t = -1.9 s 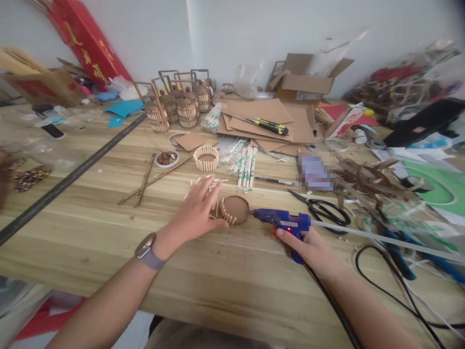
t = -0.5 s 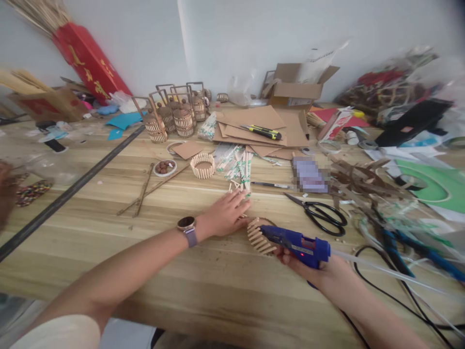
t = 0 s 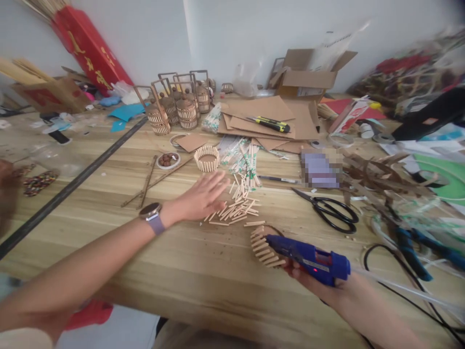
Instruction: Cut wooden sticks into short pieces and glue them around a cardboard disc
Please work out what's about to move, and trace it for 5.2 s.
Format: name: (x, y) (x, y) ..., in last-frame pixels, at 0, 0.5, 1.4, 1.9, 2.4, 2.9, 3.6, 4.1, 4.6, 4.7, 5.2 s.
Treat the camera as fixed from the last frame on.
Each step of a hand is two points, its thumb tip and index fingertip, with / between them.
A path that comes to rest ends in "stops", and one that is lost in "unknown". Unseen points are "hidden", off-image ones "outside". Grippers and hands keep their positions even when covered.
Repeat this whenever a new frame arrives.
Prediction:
blue hot glue gun: (314, 262) (289, 288) (294, 216) (290, 219) (290, 194) (289, 222) (283, 233) (281, 234) stops
cardboard disc partly ringed with sticks: (267, 246) (250, 265) (247, 223) (248, 230) (236, 224) (235, 214) (233, 211) stops
pile of short wooden sticks: (235, 206) (259, 200) (254, 194) stops
left hand: (228, 207)/(231, 181) (269, 214)/(272, 192) (247, 259)/(234, 194) (252, 254)/(246, 196) (237, 246)/(236, 191) (239, 230)/(232, 185) (236, 226)/(233, 184) stops
right hand: (290, 268)/(284, 263) (272, 294)/(270, 293) (275, 228)/(277, 230) (272, 232)/(277, 232) (271, 206)/(277, 206) (271, 230)/(275, 236) (271, 238)/(270, 243) (268, 239)/(271, 241) stops

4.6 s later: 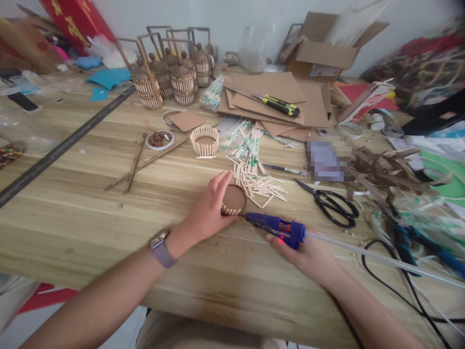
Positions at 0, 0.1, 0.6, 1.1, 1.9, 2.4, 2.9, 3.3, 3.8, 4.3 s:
blue hot glue gun: (281, 229) (281, 229) (281, 229) (283, 227) (282, 232) (283, 230) (295, 225) (286, 225) (281, 227) (280, 226)
left hand: (235, 216)/(234, 170) (235, 216)/(234, 170) (235, 216)/(234, 169) (237, 215)/(232, 169) (353, 278)/(354, 302) (352, 275)/(340, 296) (350, 312)/(340, 309) (234, 222)/(222, 166) (235, 215)/(229, 166) (235, 214)/(231, 166)
right hand: (268, 233)/(269, 235) (268, 233)/(269, 234) (267, 232)/(268, 234) (269, 232)/(270, 233) (272, 234)/(269, 228) (275, 232)/(270, 222) (278, 229)/(276, 228) (271, 230)/(270, 229) (266, 229)/(268, 230) (265, 228)/(268, 228)

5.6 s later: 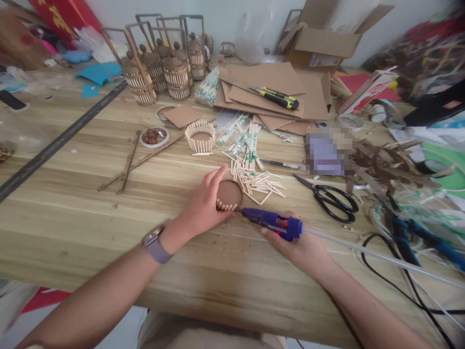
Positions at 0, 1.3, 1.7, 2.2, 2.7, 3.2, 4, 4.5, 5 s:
blue hot glue gun: (278, 224) (272, 246) stops
short wooden stick: hidden (252, 198) (250, 196) (241, 208) (238, 208) (237, 208) (236, 209) hidden hidden
right hand: (262, 226)/(267, 225) (276, 239)/(295, 255) (258, 199)/(252, 197) (246, 208)/(243, 209) (242, 211)/(238, 211) (240, 210)/(239, 213) (242, 211)/(233, 202) (235, 184)/(225, 187) (232, 189)/(229, 196)

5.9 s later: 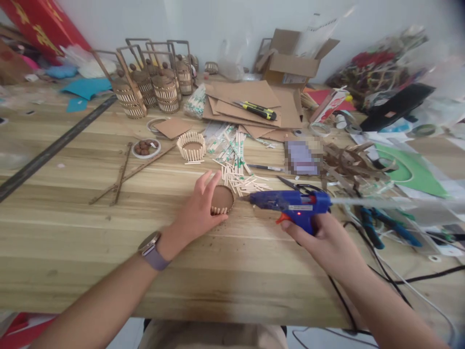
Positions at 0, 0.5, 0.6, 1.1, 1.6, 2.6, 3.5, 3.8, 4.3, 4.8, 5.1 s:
blue hot glue gun: (298, 206) (273, 213) (270, 217) (266, 221) (264, 222) (272, 212) (262, 241) stops
short wooden stick: (256, 203) (256, 203) (256, 203) (256, 203) (256, 203) (256, 203) (256, 203) (252, 201) (248, 198) (227, 206) (226, 207)
right hand: (280, 219)/(284, 216) (260, 223)/(256, 223) (259, 225)/(254, 224) (256, 227)/(252, 227) (254, 228)/(251, 226) (257, 218)/(256, 226) (257, 200)/(248, 202) (256, 202)/(249, 202) (251, 202)/(247, 204) (233, 208)/(231, 209) (232, 210)/(229, 210)

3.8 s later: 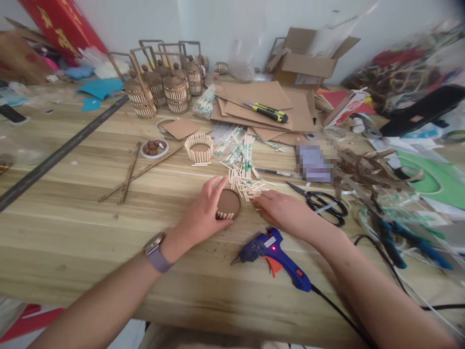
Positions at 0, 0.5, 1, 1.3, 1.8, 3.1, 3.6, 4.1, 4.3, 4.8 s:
blue hot glue gun: (269, 249) (269, 249) (269, 249) (269, 249) (269, 249) (270, 243) (273, 238) (277, 231) (273, 232) (271, 234)
short wooden stick: (260, 208) (257, 207) (235, 216) (233, 215) (233, 215) hidden hidden hidden hidden hidden
right hand: (264, 209)/(256, 207) (259, 209)/(254, 210) (239, 214)/(237, 215) (238, 216)/(235, 216) (237, 215)/(236, 217) (283, 262)/(287, 260) unknown

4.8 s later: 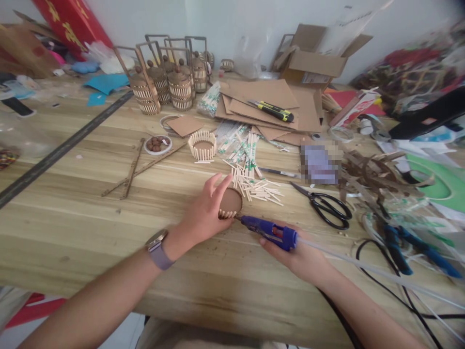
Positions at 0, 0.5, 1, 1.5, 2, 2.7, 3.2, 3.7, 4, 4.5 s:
blue hot glue gun: (273, 234) (273, 234) (273, 234) (283, 233) (268, 245) stops
short wooden stick: hidden hidden hidden hidden hidden (254, 195) (246, 211) (241, 213) (239, 213) (237, 213)
right hand: (262, 237)/(257, 236) (260, 237)/(256, 235) (260, 237)/(258, 238) (271, 235)/(272, 246) (277, 228)/(291, 239) (257, 197)/(251, 197) (251, 212)/(243, 216) (245, 214)/(239, 212) (243, 214)/(236, 214) (244, 213)/(231, 212)

